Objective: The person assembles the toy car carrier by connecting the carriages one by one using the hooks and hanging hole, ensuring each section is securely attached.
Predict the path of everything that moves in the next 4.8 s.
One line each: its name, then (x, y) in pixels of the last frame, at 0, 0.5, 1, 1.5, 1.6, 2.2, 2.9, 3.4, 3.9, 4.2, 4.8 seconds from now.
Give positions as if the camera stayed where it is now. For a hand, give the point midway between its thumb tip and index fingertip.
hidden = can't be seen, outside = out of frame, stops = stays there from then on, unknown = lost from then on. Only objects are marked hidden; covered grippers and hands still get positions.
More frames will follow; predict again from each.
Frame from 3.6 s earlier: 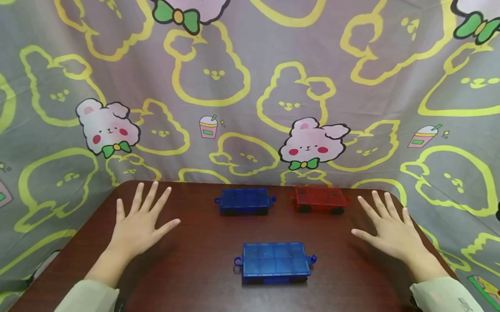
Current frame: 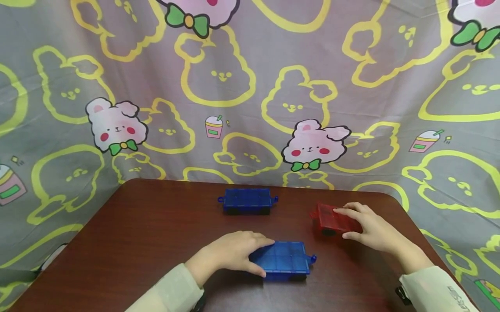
red toy carriage: (341, 220) (347, 238) (348, 253) (346, 260) (345, 260) (346, 260) (355, 259) stops
right hand: (339, 224) (345, 244) (345, 259) (342, 266) (342, 266) (340, 266) (302, 250) (274, 261) (274, 263) stops

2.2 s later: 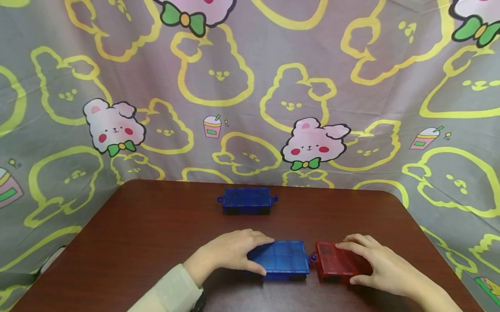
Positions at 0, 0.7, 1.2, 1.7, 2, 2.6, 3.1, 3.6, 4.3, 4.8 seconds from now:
blue toy carriage: (247, 200) (247, 199) (247, 199) (249, 199) (249, 199) (241, 202) (222, 211) (209, 228) (204, 244) (206, 246)
left hand: (271, 257) (244, 197) (247, 199) (247, 199) (247, 200) (237, 203) (217, 213) (205, 230) (201, 247) (202, 248)
right hand: (341, 266) (302, 250) (274, 262) (274, 264) (275, 265) (277, 264) (279, 264) (280, 263) (280, 260) (278, 256)

